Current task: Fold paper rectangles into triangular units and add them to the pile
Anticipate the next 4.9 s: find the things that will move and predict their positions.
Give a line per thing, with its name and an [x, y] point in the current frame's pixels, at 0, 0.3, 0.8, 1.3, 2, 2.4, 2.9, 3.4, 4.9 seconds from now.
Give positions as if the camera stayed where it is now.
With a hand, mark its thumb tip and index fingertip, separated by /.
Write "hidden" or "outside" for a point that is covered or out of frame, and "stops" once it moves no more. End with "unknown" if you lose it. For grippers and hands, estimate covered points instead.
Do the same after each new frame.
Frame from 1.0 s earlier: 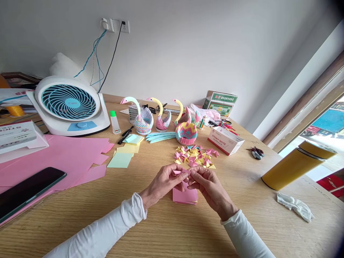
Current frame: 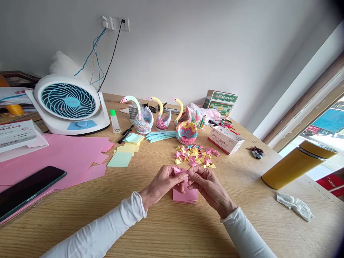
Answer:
left hand: [191, 174]/[189, 184] [191, 174]/[189, 182] [192, 173]/[190, 180] [192, 173]/[191, 181] [192, 172]/[192, 177] [191, 172]/[190, 175] [189, 171]/[185, 172] stops

